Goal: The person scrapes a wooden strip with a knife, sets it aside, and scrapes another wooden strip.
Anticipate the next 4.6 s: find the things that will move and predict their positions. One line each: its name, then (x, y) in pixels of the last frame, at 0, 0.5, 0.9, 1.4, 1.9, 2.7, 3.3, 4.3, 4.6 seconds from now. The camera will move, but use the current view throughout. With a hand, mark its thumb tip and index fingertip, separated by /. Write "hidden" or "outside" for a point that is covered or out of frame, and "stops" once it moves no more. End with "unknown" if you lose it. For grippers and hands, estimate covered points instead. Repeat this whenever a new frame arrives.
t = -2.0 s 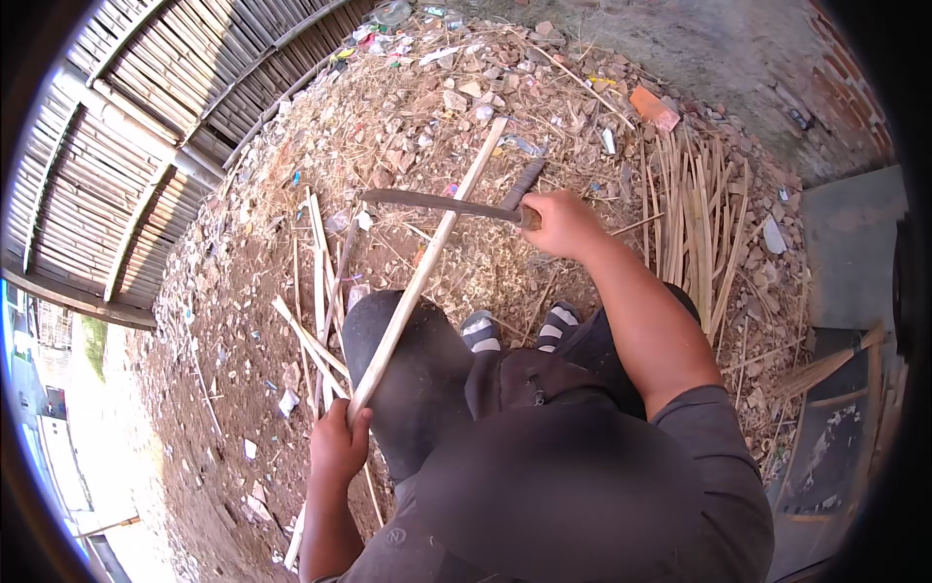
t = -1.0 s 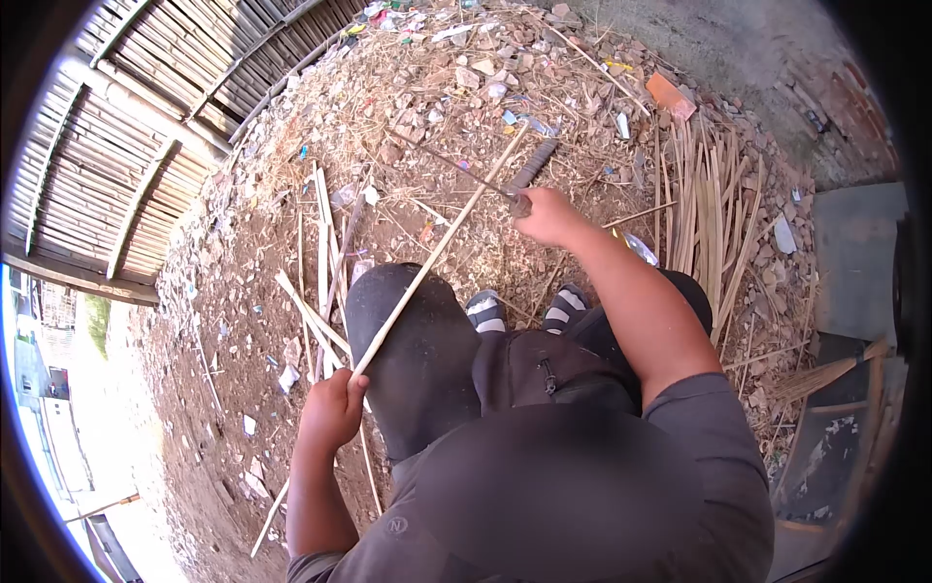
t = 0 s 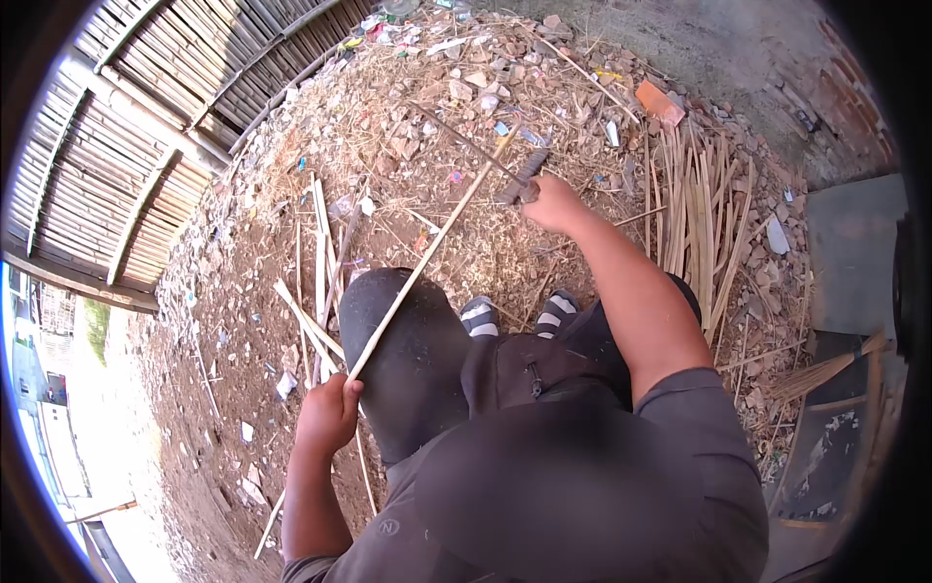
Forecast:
long pale wooden strip: (389, 316) (389, 317) (412, 292) (411, 296) (394, 307) (388, 316) (391, 305) (398, 307) (391, 297)
long knife with wooden handle: (478, 150) (510, 118) (563, 45) (584, 77) (556, 91) (447, 221) (466, 180) (437, 251) (455, 199)
left hand: (358, 379)/(346, 395) (354, 389)/(338, 402) (366, 393)/(350, 398) (368, 390)/(348, 393) (371, 371)/(352, 382) (371, 354)/(355, 367) stops
right hand: (524, 212)/(524, 204) (558, 181)/(566, 168) (570, 118)/(583, 125) (585, 146)/(600, 155) (580, 162)/(596, 153) (526, 240)/(519, 223) (532, 223)/(534, 211) (524, 253)/(519, 239) (530, 236)/(527, 222)

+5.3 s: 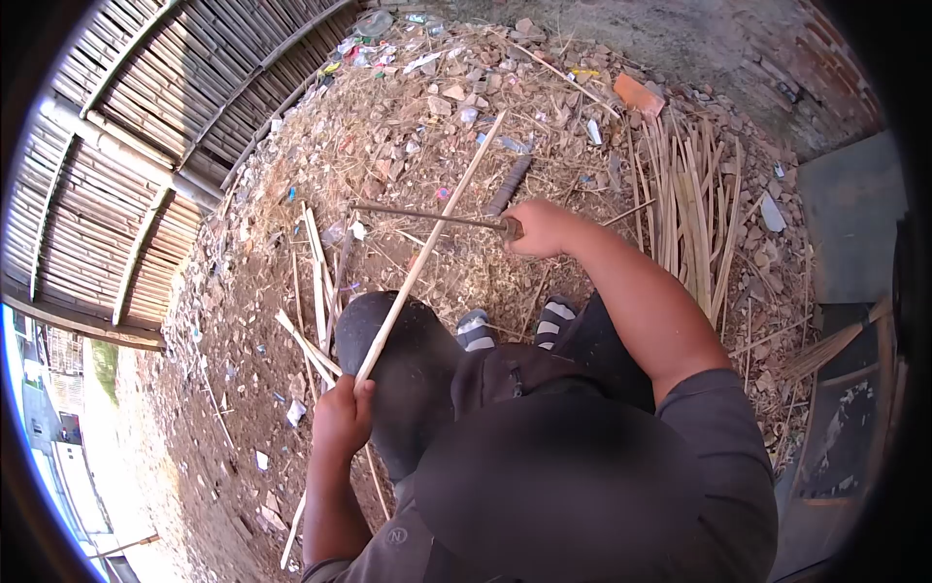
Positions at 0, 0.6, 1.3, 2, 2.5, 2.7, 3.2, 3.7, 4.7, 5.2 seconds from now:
long pale wooden strip: (389, 319) (385, 333) (389, 330) (393, 326) (390, 336) (388, 343) (388, 342) (387, 344) (417, 328) (425, 331)
long knife with wooden handle: (440, 217) (442, 216) (457, 181) (449, 187) (431, 218) (453, 184) (430, 228) (490, 162) (496, 135) (501, 116)
left hand: (369, 382)/(355, 396) (367, 382)/(353, 397) (369, 385)/(352, 398) (372, 386)/(355, 396) (371, 390)/(352, 396) (373, 388)/(356, 390) (372, 389)/(352, 396) (370, 387)/(351, 395) (390, 397)/(362, 389) (353, 459)/(330, 460)
right hand: (513, 244)/(514, 231) (519, 245)/(514, 231) (522, 233)/(523, 216) (519, 235)/(515, 220) (510, 246)/(508, 234) (515, 230)/(518, 221) (507, 250)/(507, 238) (541, 212)/(545, 202) (517, 213)/(506, 203) (531, 197)/(527, 182)

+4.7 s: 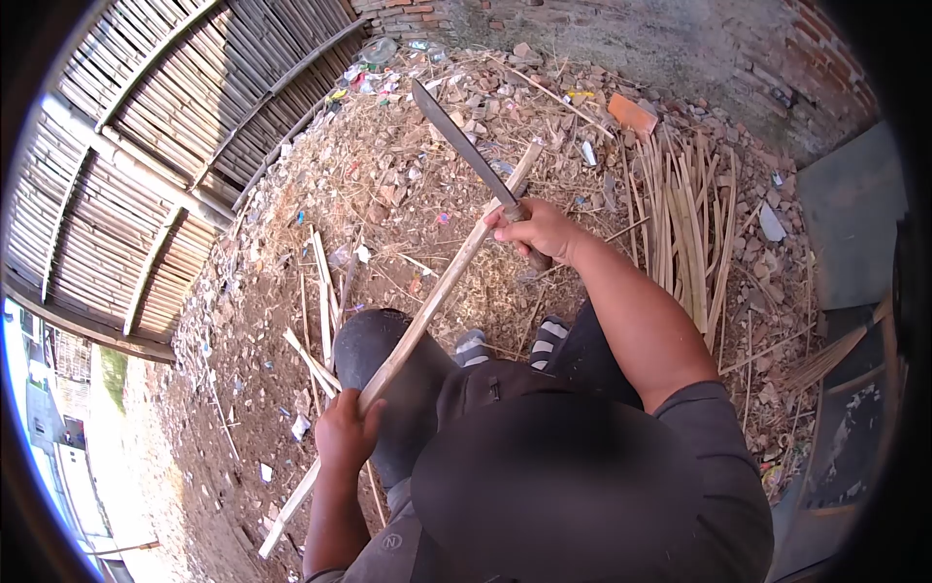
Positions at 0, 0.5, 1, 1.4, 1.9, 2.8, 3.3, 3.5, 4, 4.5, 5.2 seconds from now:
long pale wooden strip: (406, 343) (415, 345) (405, 325) (407, 328) (398, 335) (403, 331) (400, 328) (398, 335) (405, 326) (406, 316) (400, 330)
long knife with wooden handle: (478, 163) (483, 145) (425, 275) (416, 262) (440, 217) (419, 261) (409, 273) (426, 254) (433, 251) (419, 267) (430, 237)
left hand: (382, 406)/(356, 399) (348, 466)/(327, 466) (365, 427)/(349, 443) (359, 426)/(347, 444) (354, 422)/(341, 441) (361, 425)/(345, 440) (363, 422)/(344, 438) (363, 419)/(345, 435) (362, 418)/(343, 434) (364, 418)/(347, 434) (369, 417)/(348, 431)
right hand: (498, 236)/(490, 227) (512, 220)/(510, 205) (497, 275)/(499, 256) (492, 272)/(490, 261) (501, 253)/(494, 239) (490, 284)/(494, 274) (485, 281)/(485, 272) (497, 269)/(497, 260) (507, 273)/(501, 255) (496, 268)/(496, 250) (495, 262)/(501, 251)

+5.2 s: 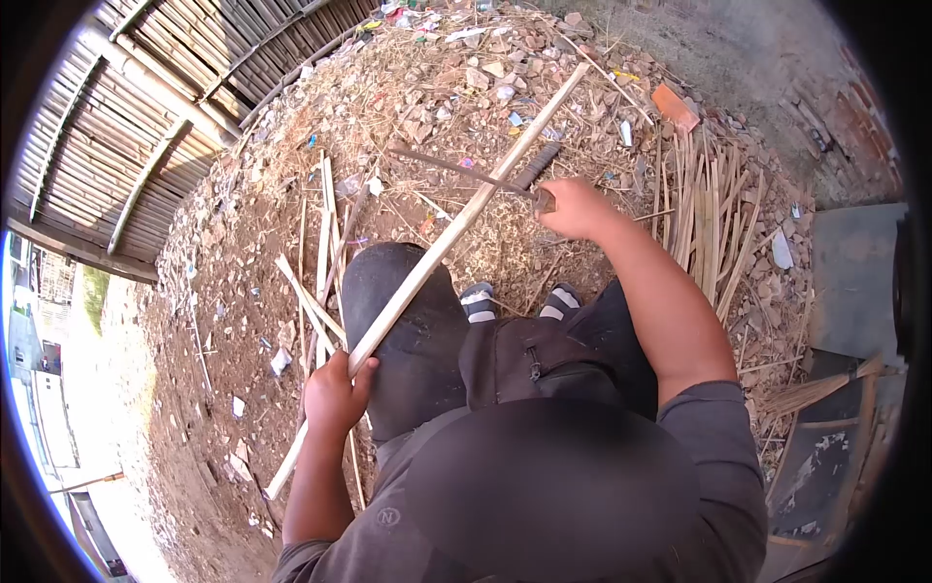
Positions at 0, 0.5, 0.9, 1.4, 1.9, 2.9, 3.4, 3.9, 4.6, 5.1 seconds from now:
long pale wooden strip: (422, 270) (427, 263) (423, 269) (433, 253) (420, 257) (418, 262) (419, 258) (443, 256) (454, 260) (444, 258)
long knife with wooden handle: (473, 175) (468, 179) (459, 186) (436, 231) (443, 182) (464, 162) (438, 214) (541, 91) (555, 87) (480, 194)
left hand: (374, 362)/(347, 375) (375, 362)/(349, 374) (373, 361)/(346, 376) (367, 357)/(346, 377) (366, 356)/(349, 376) (365, 354)/(346, 372) (362, 348)/(349, 368) (362, 370)/(345, 383) (363, 380)/(350, 383) (367, 381)/(352, 395)
right hand: (539, 215)/(545, 205) (544, 223)/(541, 202) (536, 224)/(540, 209) (518, 238)/(525, 227) (517, 221)/(520, 210) (533, 204)/(530, 189) (524, 231)/(520, 218) (550, 176)/(543, 167) (562, 174)/(556, 172) (556, 221)/(558, 198)

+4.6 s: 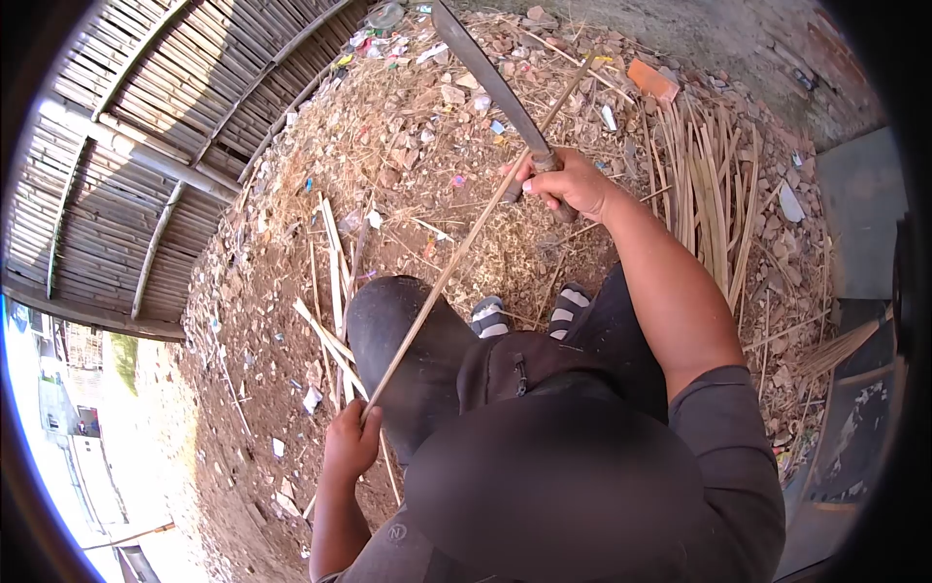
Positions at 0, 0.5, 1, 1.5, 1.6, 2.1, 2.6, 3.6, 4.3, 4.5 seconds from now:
long knife with wooden handle: (502, 96) (455, 217) (474, 145) (467, 163) (458, 185) (456, 231) (479, 178) (455, 173) (451, 173) (437, 259)
right hand: (528, 183)/(523, 181) (534, 230)/(534, 205) (539, 195)/(542, 183) (537, 199)/(546, 186) (534, 211)/(541, 194) (531, 243)/(543, 220) (539, 229)/(543, 206) (528, 206)/(530, 195) (523, 209)/(524, 195) (520, 237)/(519, 224)

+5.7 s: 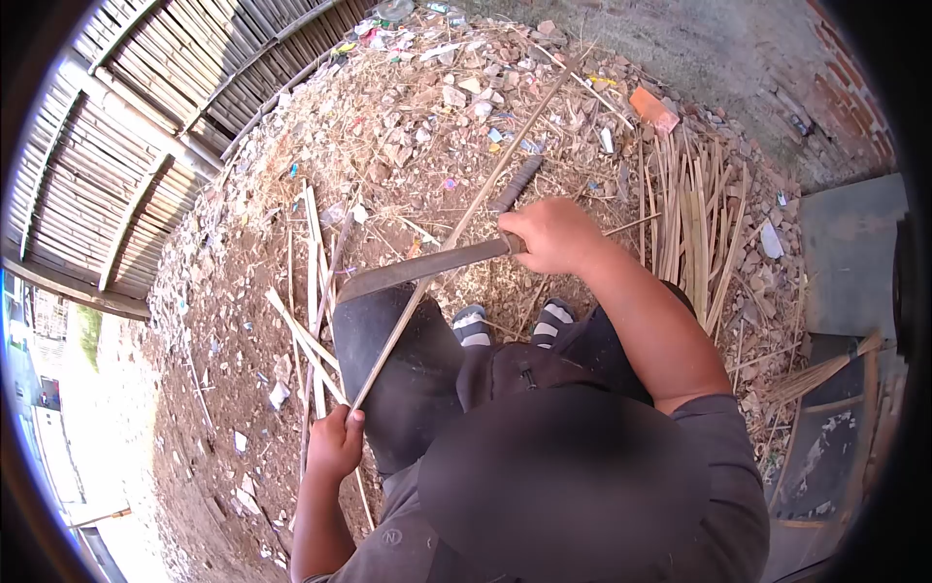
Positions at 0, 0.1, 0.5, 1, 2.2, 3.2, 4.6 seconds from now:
long knife with wooden handle: (437, 262) (435, 235) (429, 245) (424, 245) (428, 255) (414, 265) (453, 176)
left hand: (360, 409)/(349, 426) (361, 408)/(352, 425) (358, 402)/(351, 421) (357, 407)/(349, 427) (352, 400)/(345, 420) (348, 392)/(350, 426) (327, 421)/(329, 454)
right hand: (523, 251)/(516, 232) (517, 259)/(514, 245) (514, 252)/(512, 241) (507, 252)/(509, 240) (516, 246)/(513, 232) (496, 236)/(495, 222) (524, 217)/(525, 208)

